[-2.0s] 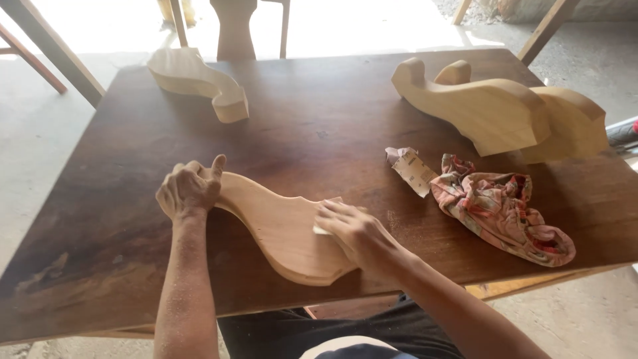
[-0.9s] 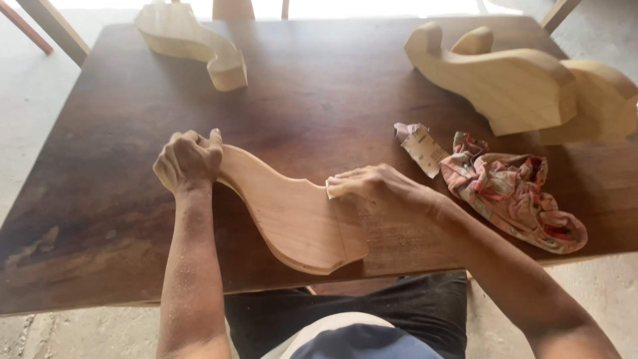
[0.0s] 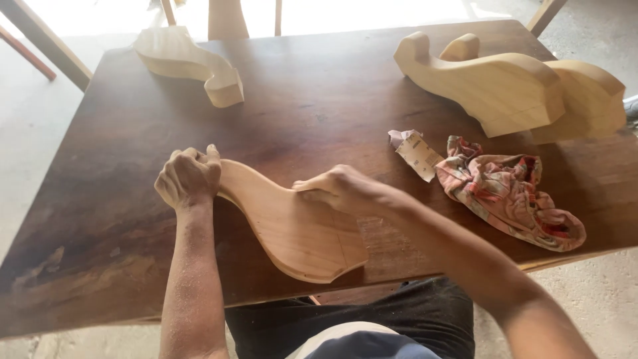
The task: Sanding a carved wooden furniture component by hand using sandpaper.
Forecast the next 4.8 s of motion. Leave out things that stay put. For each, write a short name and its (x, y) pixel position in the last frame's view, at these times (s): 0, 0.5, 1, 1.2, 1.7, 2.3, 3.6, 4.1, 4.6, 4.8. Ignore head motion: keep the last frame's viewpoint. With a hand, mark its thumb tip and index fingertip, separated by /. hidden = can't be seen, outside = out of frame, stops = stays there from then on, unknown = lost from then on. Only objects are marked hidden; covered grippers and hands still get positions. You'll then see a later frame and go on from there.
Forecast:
folded sandpaper piece: (301, 187) (300, 191) (300, 193) (280, 188) (297, 196) (302, 208) (336, 247) (335, 243) (336, 183) (325, 206)
left hand: (210, 146)/(204, 160) (210, 147)/(203, 161) (210, 149)/(205, 164) (210, 149)/(206, 164) (212, 151)/(207, 166) (213, 152)/(207, 168) (206, 150)/(200, 165) (203, 150)/(198, 168) (200, 153)/(191, 169) (197, 153)/(185, 170)
right hand: (305, 194)/(292, 189) (304, 192)/(290, 189) (302, 194)/(287, 192) (285, 191)/(276, 190) (304, 205)/(290, 195) (315, 214)/(298, 202) (340, 247)/(323, 235) (344, 248)/(326, 235) (343, 195)/(337, 186) (330, 212)/(323, 200)

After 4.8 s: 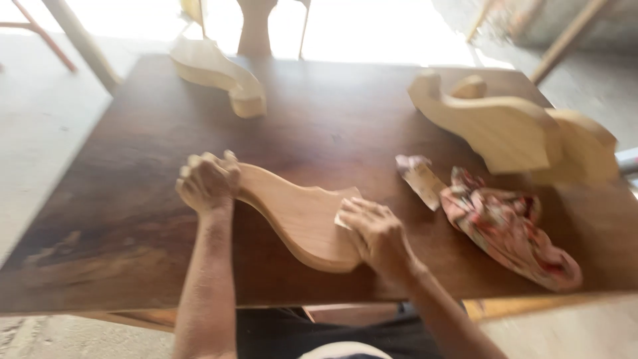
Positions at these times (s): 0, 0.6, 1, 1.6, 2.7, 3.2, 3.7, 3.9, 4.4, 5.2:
folded sandpaper piece: (345, 215) (364, 244) (343, 240) (351, 252) (362, 265) (351, 264) (340, 259) (346, 262) (362, 262) (313, 232)
left hand: (228, 153)/(214, 167) (234, 151)/(225, 164) (237, 150)/(227, 161) (233, 152)/(225, 163) (232, 150)/(224, 159) (232, 152)/(225, 161) (234, 149)/(226, 158) (233, 151)/(226, 162) (234, 153)/(226, 163) (234, 151)/(222, 158)
right hand: (349, 222)/(343, 210) (362, 252)/(358, 234) (353, 249)/(342, 231) (361, 255)/(347, 243) (367, 267)/(352, 254) (360, 266)/(344, 254) (353, 261)/(338, 250) (355, 262)/(341, 250) (371, 263)/(356, 251) (330, 238)/(315, 224)

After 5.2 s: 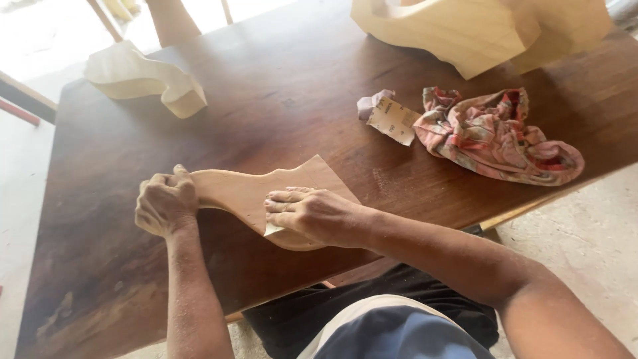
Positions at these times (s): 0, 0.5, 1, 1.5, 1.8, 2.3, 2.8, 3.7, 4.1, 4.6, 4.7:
carved wooden furniture leg: (259, 196) (257, 196) (264, 197) (265, 198) (261, 193) (260, 194) (257, 194) (272, 199) (270, 195) stops
folded sandpaper piece: (274, 225) (265, 224) (275, 225) (288, 224) (278, 226) (269, 224) (265, 216) (330, 200) (322, 192) (293, 203) (325, 230)
left hand: (177, 168)/(170, 179) (179, 166)/(176, 180) (178, 167)/(177, 181) (179, 168)/(177, 181) (178, 165)/(177, 178) (178, 168)/(177, 180) (177, 168)/(177, 181) (185, 171)/(183, 185) (183, 169)/(180, 182) (180, 166)/(177, 179) (180, 168)/(175, 181)
right hand: (293, 225)/(274, 216) (286, 221)/(267, 212) (291, 223)/(272, 215) (301, 224)/(285, 214) (294, 224)/(279, 213) (287, 224)/(270, 212) (286, 218)/(265, 204) (339, 201)/(324, 191) (330, 192)/(319, 182) (307, 202)/(290, 197) (330, 225)/(309, 220)

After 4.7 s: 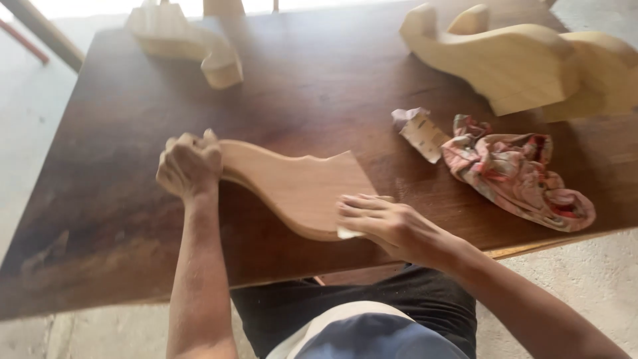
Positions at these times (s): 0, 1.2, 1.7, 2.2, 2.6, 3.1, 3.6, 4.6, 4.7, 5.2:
folded sandpaper piece: (350, 228) (316, 241) (316, 241) (325, 238) (355, 232) (357, 230) (354, 232) (280, 230) (293, 238) (289, 241)
right hand: (356, 225)/(337, 215) (326, 239)/(304, 233) (324, 239)/(304, 232) (333, 237)/(311, 228) (355, 239)/(335, 230) (358, 233)/(338, 229) (353, 236)/(333, 233) (287, 229)/(273, 218) (298, 235)/(283, 224) (294, 237)/(279, 228)

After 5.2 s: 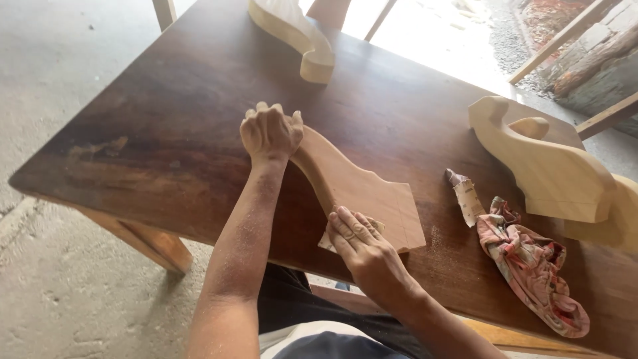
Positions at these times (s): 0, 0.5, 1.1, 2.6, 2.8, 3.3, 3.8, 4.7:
carved wooden furniture leg: (345, 185) (342, 182) (342, 183) (339, 184) (342, 183) (350, 186) (341, 185) (343, 172)
folded sandpaper piece: (334, 237) (338, 233) (351, 247) (327, 230) (341, 251) (360, 253) (391, 253) (346, 209)
right hand: (340, 236)/(330, 222) (345, 230)/(335, 219) (355, 246)/(346, 231) (339, 233)/(328, 224) (347, 254)/(335, 239) (359, 253)/(355, 245) (384, 251)/(378, 238) (355, 220)/(347, 206)

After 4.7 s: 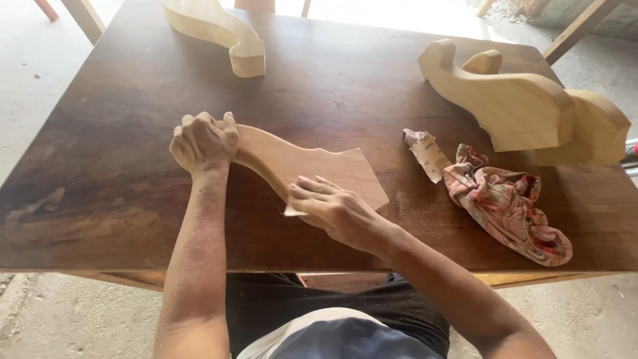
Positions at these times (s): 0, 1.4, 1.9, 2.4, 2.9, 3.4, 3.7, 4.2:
carved wooden furniture leg: (296, 170) (299, 186) (291, 205) (294, 205) (297, 195) (295, 184) (299, 176) (306, 176)
folded sandpaper piece: (295, 207) (358, 208) (350, 211) (356, 216) (341, 228) (343, 204) (311, 176) (325, 187)
left hand: (228, 116)/(213, 128) (236, 132)/(218, 144) (237, 130)/(222, 143) (232, 126)/(218, 141) (236, 127)/(220, 118) (221, 118)/(215, 136) (227, 117)/(217, 136) (224, 128)/(219, 135)
right hand: (307, 216)/(296, 204) (364, 211)/(355, 200) (357, 219)/(346, 200) (360, 221)/(345, 207) (343, 233)/(329, 219) (351, 216)/(331, 202) (316, 184)/(302, 174) (329, 193)/(318, 176)

